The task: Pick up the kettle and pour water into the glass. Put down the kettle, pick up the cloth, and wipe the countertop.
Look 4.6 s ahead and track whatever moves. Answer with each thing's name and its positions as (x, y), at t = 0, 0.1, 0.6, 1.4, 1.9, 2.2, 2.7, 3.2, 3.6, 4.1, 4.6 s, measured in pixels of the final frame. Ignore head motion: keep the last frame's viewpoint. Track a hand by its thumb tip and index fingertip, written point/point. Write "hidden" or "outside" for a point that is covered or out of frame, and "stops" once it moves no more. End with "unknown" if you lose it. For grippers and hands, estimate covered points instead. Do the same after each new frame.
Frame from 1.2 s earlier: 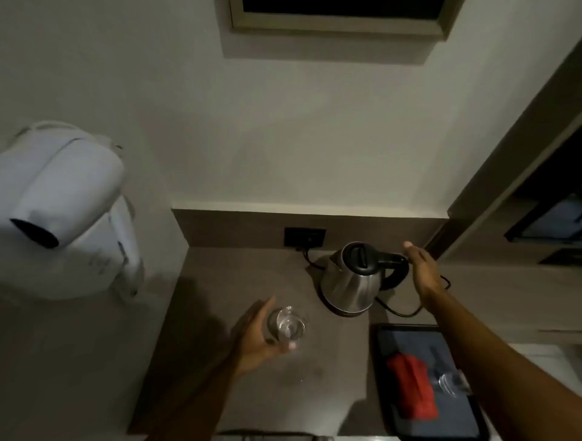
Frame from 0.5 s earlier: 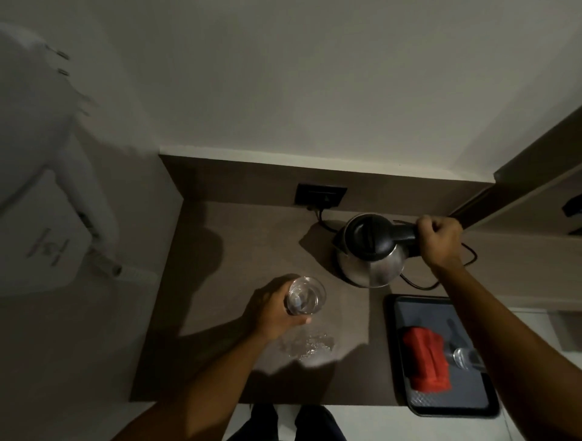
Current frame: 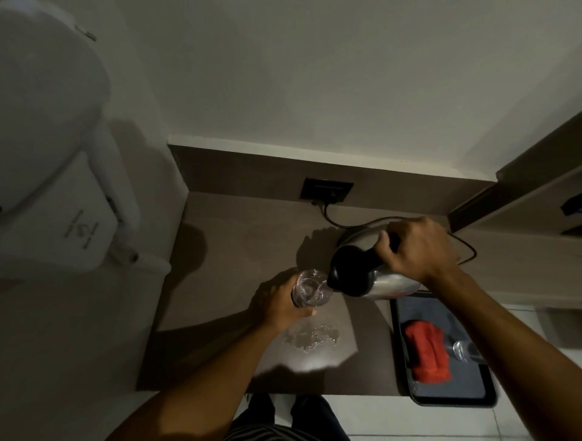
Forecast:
steel electric kettle with black handle: (377, 268) (378, 267) (386, 265) (408, 264) (400, 264) (383, 264) (384, 246) stops
red cloth: (427, 351) (427, 351) (427, 351) (427, 351) (427, 351) (427, 351) (427, 351) (427, 351) (427, 351) (421, 339) (359, 327)
left hand: (317, 310)/(302, 271) (318, 310)/(302, 270) (318, 312)/(302, 274) (321, 313)/(305, 272) (319, 312)/(304, 271) (318, 312)/(304, 269) (320, 311)/(306, 268) (321, 313)/(307, 271) (323, 317)/(308, 273) (288, 317)/(272, 288) (249, 333)/(240, 304)
right hand: (382, 231)/(396, 251) (380, 231)/(398, 251) (378, 223)/(406, 242) (389, 214)/(423, 233) (383, 215)/(414, 232) (398, 221)/(405, 244) (443, 223)/(436, 236) (445, 223)/(436, 233) (464, 241)/(472, 237) (413, 360)/(424, 333) (354, 337)/(365, 318)

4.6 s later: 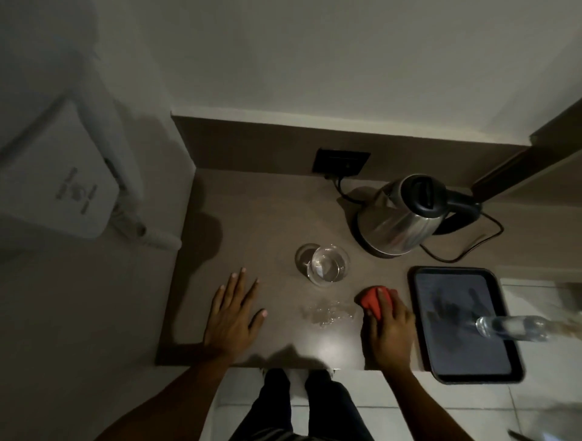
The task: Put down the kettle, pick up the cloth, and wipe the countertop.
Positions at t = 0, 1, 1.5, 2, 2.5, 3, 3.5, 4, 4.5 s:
red cloth: (377, 303) (288, 332) (325, 309) (370, 288) (331, 319) (287, 346) (349, 307) (351, 303) (306, 327)
left hand: (264, 309)/(254, 281) (252, 306)/(252, 283) (253, 307)/(254, 281) (251, 305)/(251, 282) (252, 305)/(252, 282) stops
right hand: (372, 313)/(382, 294) (289, 355)/(282, 327) (309, 320)/(329, 301) (363, 304)/(376, 280) (346, 344)/(332, 313) (290, 375)/(281, 340) (327, 324)/(348, 299) (364, 341)/(350, 294) (302, 354)/(306, 318)

